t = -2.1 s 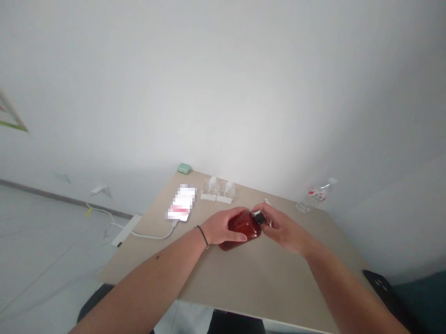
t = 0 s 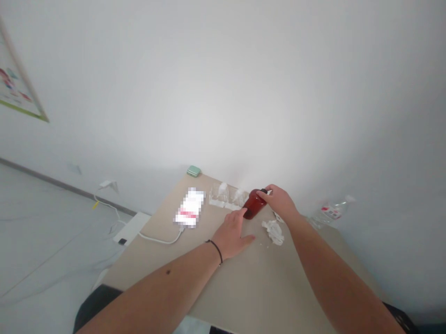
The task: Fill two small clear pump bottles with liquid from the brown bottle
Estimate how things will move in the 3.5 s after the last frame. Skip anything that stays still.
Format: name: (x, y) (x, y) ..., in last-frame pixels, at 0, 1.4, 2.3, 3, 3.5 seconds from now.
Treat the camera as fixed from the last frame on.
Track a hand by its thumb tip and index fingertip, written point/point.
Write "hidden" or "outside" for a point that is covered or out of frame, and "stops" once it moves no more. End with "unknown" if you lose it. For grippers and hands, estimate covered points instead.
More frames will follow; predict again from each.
left hand: (255, 237)/(248, 210) (189, 234)/(185, 208) (189, 232)/(187, 209) stops
right hand: (260, 190)/(264, 193) (266, 234)/(266, 244) (268, 236)/(263, 240) (271, 238)/(265, 240) (271, 238)/(264, 240)

